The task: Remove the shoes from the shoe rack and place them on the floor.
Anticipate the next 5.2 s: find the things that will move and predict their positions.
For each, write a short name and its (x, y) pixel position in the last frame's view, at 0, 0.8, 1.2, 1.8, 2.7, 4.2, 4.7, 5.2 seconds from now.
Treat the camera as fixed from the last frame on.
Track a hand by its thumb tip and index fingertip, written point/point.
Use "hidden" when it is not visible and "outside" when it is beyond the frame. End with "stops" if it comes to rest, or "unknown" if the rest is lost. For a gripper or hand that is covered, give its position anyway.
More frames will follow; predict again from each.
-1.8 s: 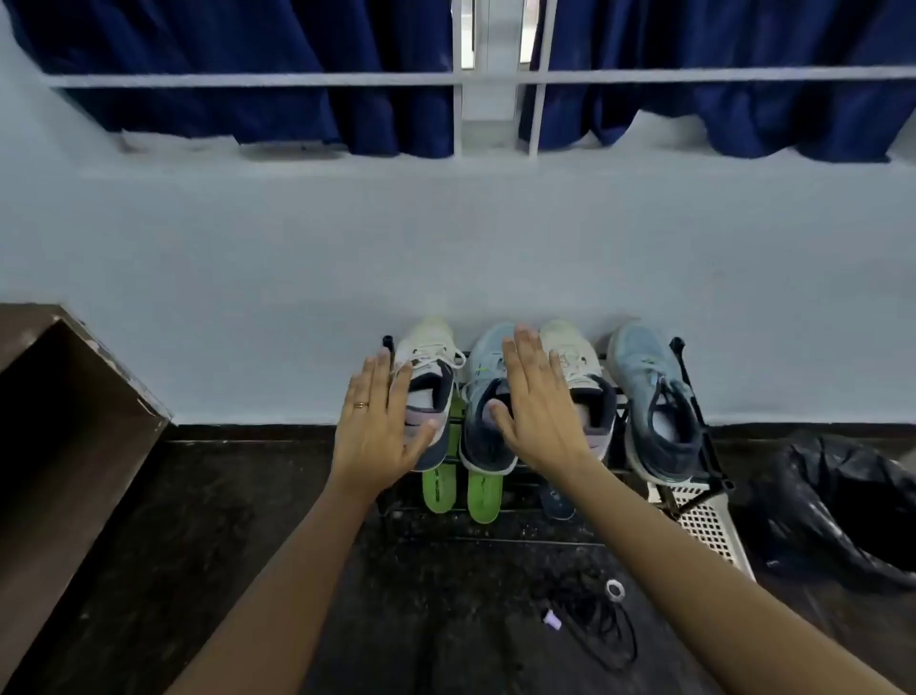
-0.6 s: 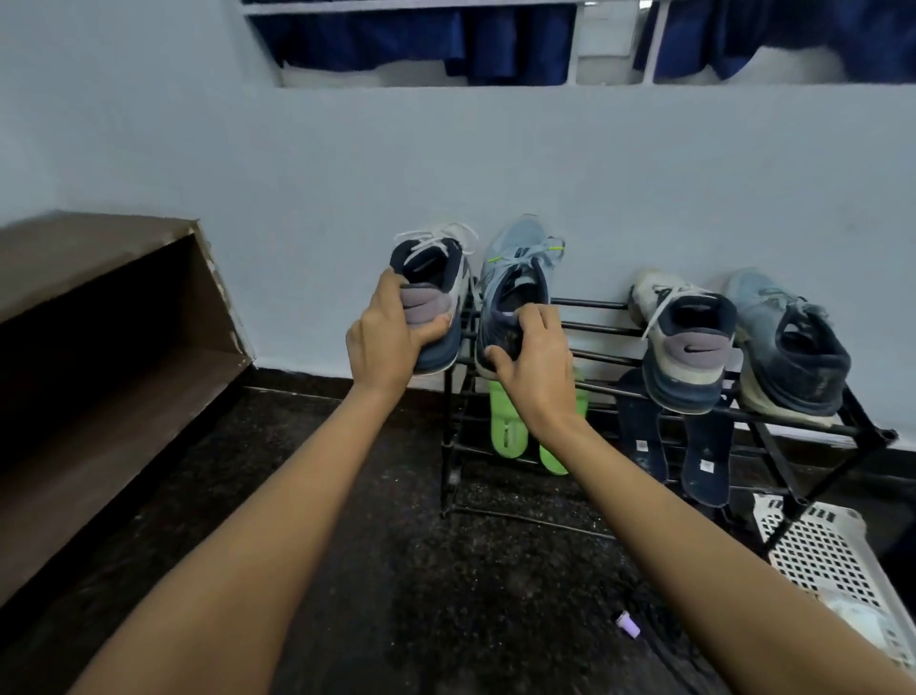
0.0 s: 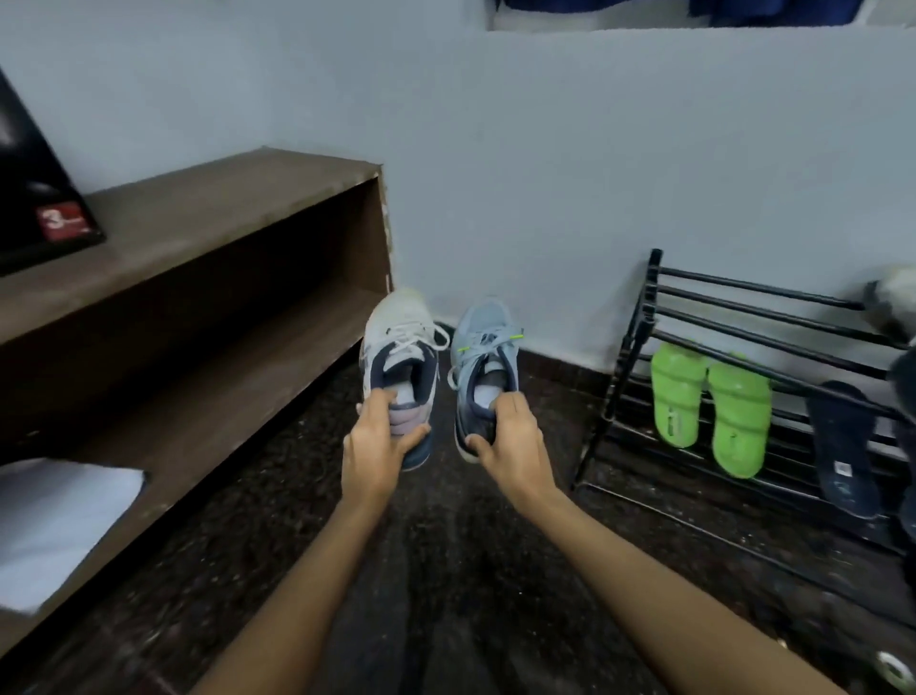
white and navy sneaker: (401, 370) (342, 522) (342, 529) (347, 537) stops
light blue sneaker: (485, 373) (402, 510) (404, 517) (418, 520) stops
white and navy sneaker: (899, 322) (899, 322) (899, 322) (899, 322) (913, 338) (533, 260) (477, 412) (469, 486)
light blue sneaker: outside outside outside outside outside (638, 250) (549, 403) (532, 476)
left hand: (418, 427)/(396, 403) (358, 583)/(338, 565) (366, 587)/(350, 572) (509, 451)/(527, 397) outside (568, 296)/(561, 265) (498, 455)/(489, 435) (485, 538)/(480, 526)
right hand: (471, 435)/(493, 421) (390, 583)/(401, 544) (403, 583)/(404, 535) (608, 443)/(614, 400) outside (660, 299)/(674, 276) (546, 446)/(559, 431) (538, 533)/(545, 515)

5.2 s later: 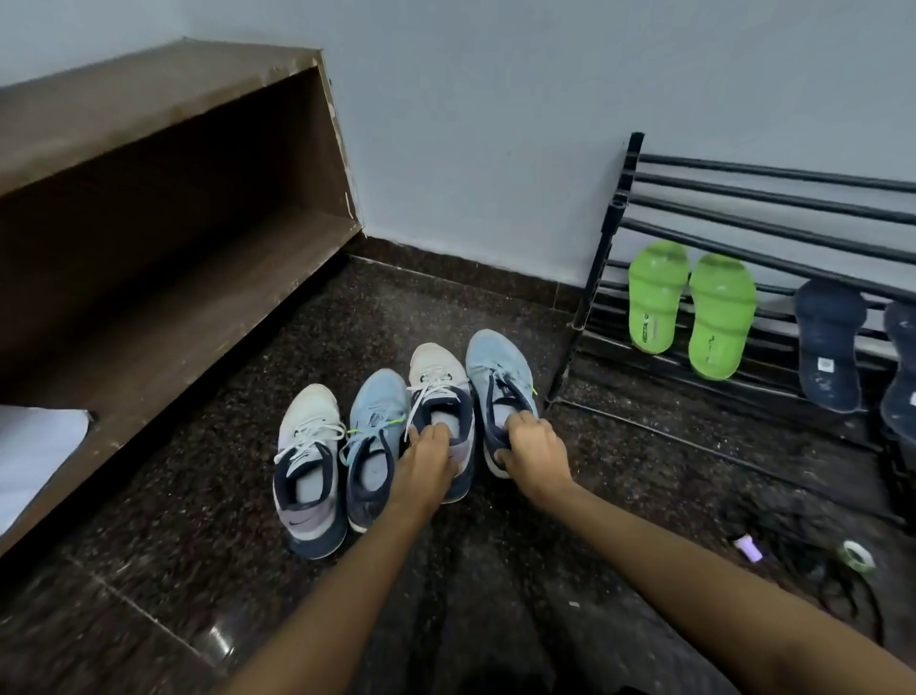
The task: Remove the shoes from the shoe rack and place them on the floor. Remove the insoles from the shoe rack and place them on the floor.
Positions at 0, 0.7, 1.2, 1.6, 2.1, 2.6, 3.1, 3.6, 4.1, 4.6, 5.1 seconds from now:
white and navy sneaker: (439, 408) (432, 428) (427, 443) stops
light blue sneaker: (502, 394) (501, 432) stops
green insole: (655, 297) (655, 297) (655, 297) (655, 297) (655, 294) (648, 321) (596, 447) (564, 502) (552, 492) (548, 472) (548, 472)
green insole: (720, 315) (720, 315) (720, 315) (720, 315) (719, 317) (713, 340) (663, 482) (628, 521) (620, 508) (635, 487) (631, 510)
left hand: (448, 455)/(444, 444) (471, 470)/(461, 447) (615, 397)/(596, 384) (652, 370)/(620, 352) (653, 331)/(622, 330) (635, 371)/(623, 356) (583, 543)/(573, 510) (559, 589)/(549, 556) (545, 575)/(535, 547) (661, 550)/(642, 525) (813, 417)/(808, 435)
right hand: (503, 447)/(510, 429) (514, 459)/(513, 461) (685, 387)/(695, 408) (703, 377)/(704, 395) (716, 368)/(714, 382) (702, 408)/(702, 410) (662, 588)/(658, 581) (639, 615)/(636, 609) (617, 588)/(642, 607) (704, 560)/(695, 559) (911, 443)/(879, 454)

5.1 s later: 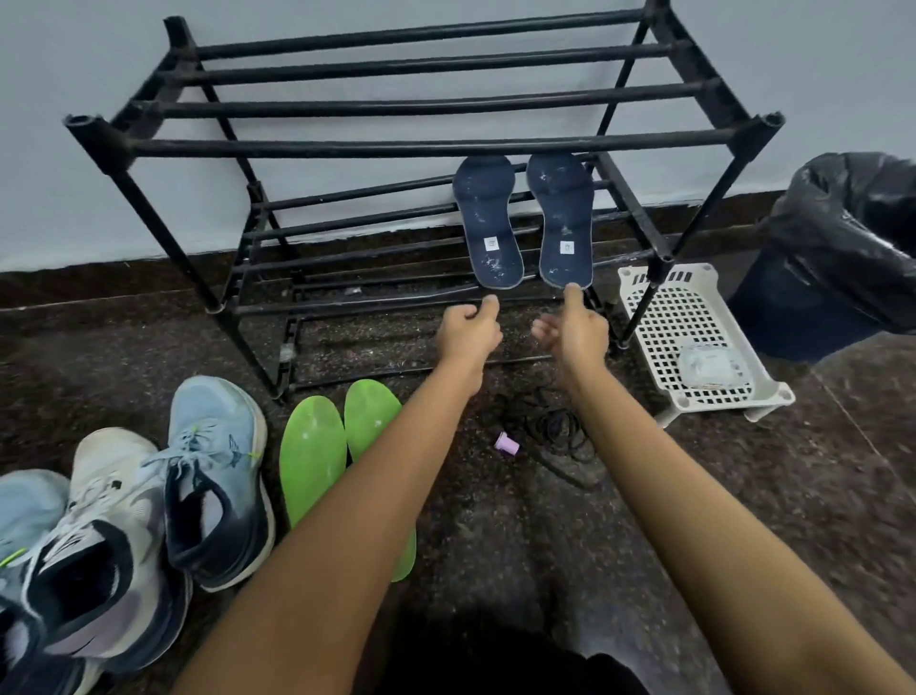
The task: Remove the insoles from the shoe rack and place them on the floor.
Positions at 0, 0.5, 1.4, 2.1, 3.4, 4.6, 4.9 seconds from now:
dark navy insole: (488, 222) (486, 224) (435, 465) (458, 608) (457, 553) (452, 546) (452, 536)
dark navy insole: (564, 221) (565, 218) (513, 453) (533, 614) (519, 532) stops
tangled black cord: (551, 430) (551, 430) (551, 430) (551, 430) (551, 430) (576, 433) (595, 426)
left hand: (494, 301)/(492, 322) (503, 291)/(493, 285) (458, 568)/(428, 510) outside/(455, 671) (487, 667)/(454, 615) (439, 611)/(441, 580) (438, 596)/(443, 568)
right hand: (569, 290)/(553, 312) (565, 278)/(573, 279) (533, 549)/(541, 494) outside/(567, 656) (571, 564)/(586, 542) (556, 438)/(536, 404) (556, 440)/(542, 402)

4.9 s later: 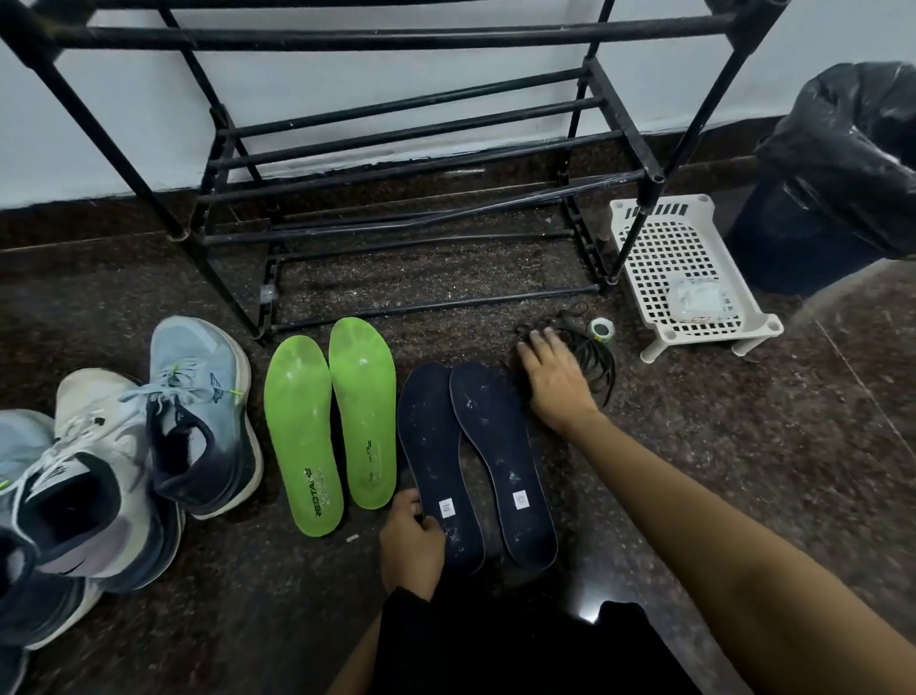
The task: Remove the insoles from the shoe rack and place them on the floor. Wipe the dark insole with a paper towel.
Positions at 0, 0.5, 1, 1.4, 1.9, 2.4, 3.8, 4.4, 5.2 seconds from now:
dark navy insole: (438, 467) (440, 460) (438, 425) stops
dark navy insole: (504, 463) (504, 461) (512, 433) (515, 419) (515, 419) (515, 419) (514, 429) (511, 414) (422, 182)
white plastic basket tray: (690, 274) (690, 274) (690, 274) (690, 274) (692, 271) (698, 318) (706, 322) stops
folded white paper towel: hidden hidden hidden hidden hidden hidden (591, 397) (576, 417) (612, 235)
small purple cap: (505, 414) (505, 414) (542, 381) (562, 363) stops
left hand: (424, 522)/(429, 496) (430, 514)/(434, 488) (430, 467)/(431, 441) (500, 454)/(484, 422) (541, 444)/(529, 418) (578, 452)/(567, 429) (525, 468)/(502, 462) (502, 448)/(511, 427) (412, 258)/(426, 198)
right hand: (541, 375)/(528, 338) (503, 391)/(515, 379) (526, 358)/(538, 353) (570, 357)/(570, 351) (671, 341)/(680, 333) (656, 383)/(661, 387) (601, 395)/(606, 378) (568, 418)/(570, 415) (617, 269)/(641, 224)

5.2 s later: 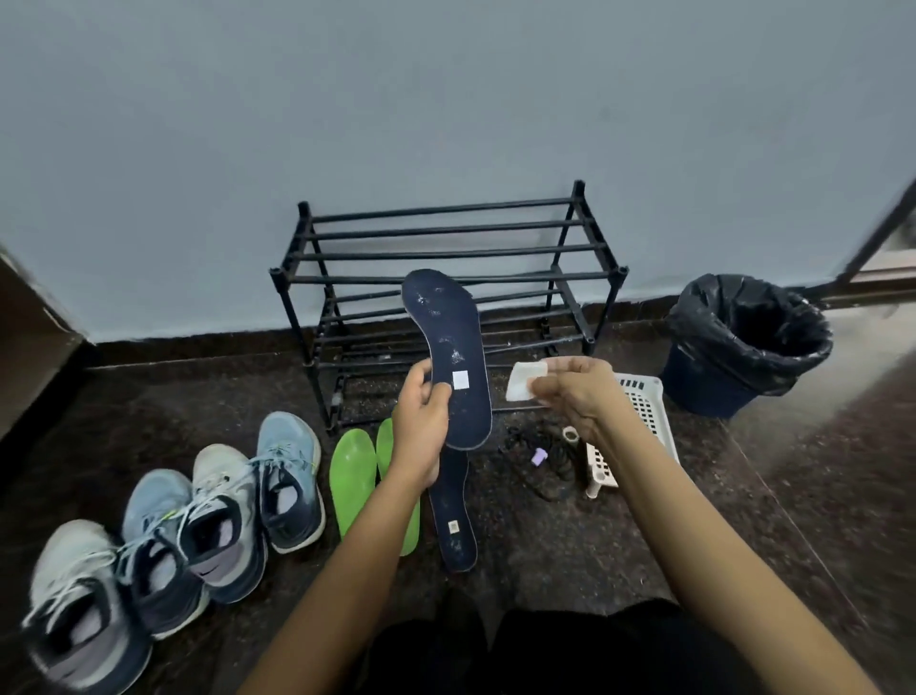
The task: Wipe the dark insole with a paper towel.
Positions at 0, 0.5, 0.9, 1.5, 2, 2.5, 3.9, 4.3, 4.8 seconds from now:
dark navy insole: (452, 357) (421, 245) (397, 264) (409, 263) (381, 231) (371, 226) (400, 224) stops
folded white paper towel: (525, 381) (462, 245) (414, 327) (389, 342) (370, 341) (367, 340) (425, 344) (415, 339) (413, 340)
left hand: (447, 387)/(454, 364) (415, 267)/(426, 255) (365, 270)/(420, 263) (348, 247)/(440, 249) (332, 239)/(415, 244) (335, 224)/(412, 234) (365, 222)/(451, 222) (362, 217)/(441, 218) (355, 223)/(439, 221)
right hand: (528, 394)/(535, 378) (485, 235)/(479, 229) (416, 351)/(436, 342) (403, 363)/(385, 351) (400, 355)/(371, 348) (388, 356)/(367, 346) (447, 351)/(423, 350) (449, 349)/(416, 347) (444, 347)/(412, 343)

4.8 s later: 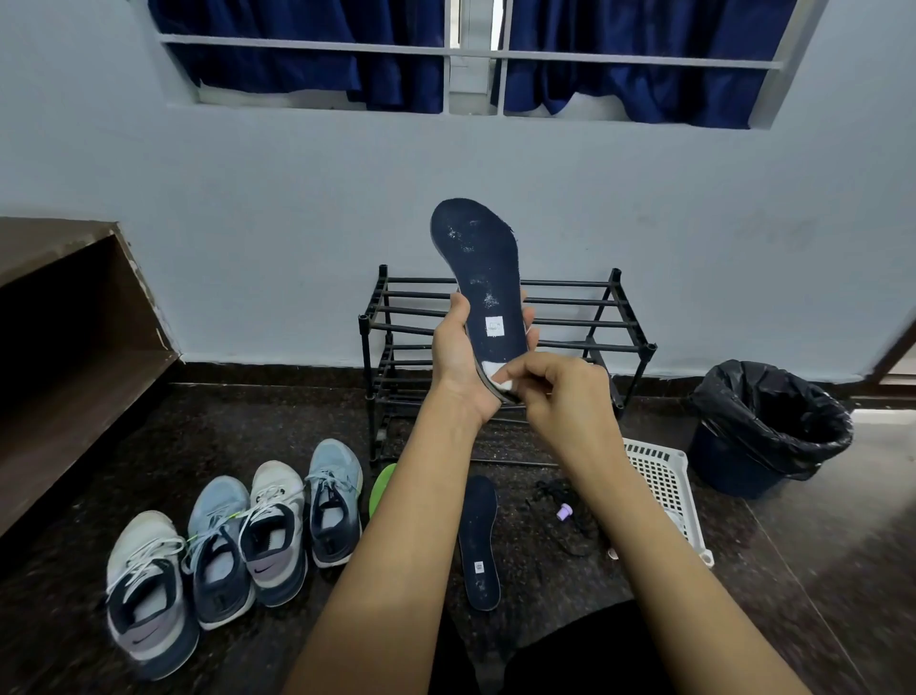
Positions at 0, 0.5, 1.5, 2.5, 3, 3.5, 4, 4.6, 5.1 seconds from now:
dark navy insole: (484, 294) (489, 293) (489, 292) (496, 291) (493, 300) (487, 308) (483, 311) (492, 331) (490, 318)
folded white paper towel: (497, 374) (504, 377) (497, 367) (503, 363) (498, 365) (490, 381) (485, 395) (501, 423) (495, 408)
left hand: (462, 292)/(519, 296) (468, 295)/(522, 299) (477, 295)/(524, 291) (493, 300)/(536, 305) (489, 311)/(536, 316) (479, 323)/(524, 325) (469, 329)/(518, 334) (483, 335)/(532, 341) (479, 329)/(526, 333)
right hand: (517, 382)/(496, 376) (525, 386)/(502, 381) (517, 377)/(501, 368) (526, 372)/(503, 367) (517, 373)/(498, 371) (506, 391)/(488, 387) (505, 408)/(486, 402) (521, 440)/(501, 426) (506, 417)/(494, 409)

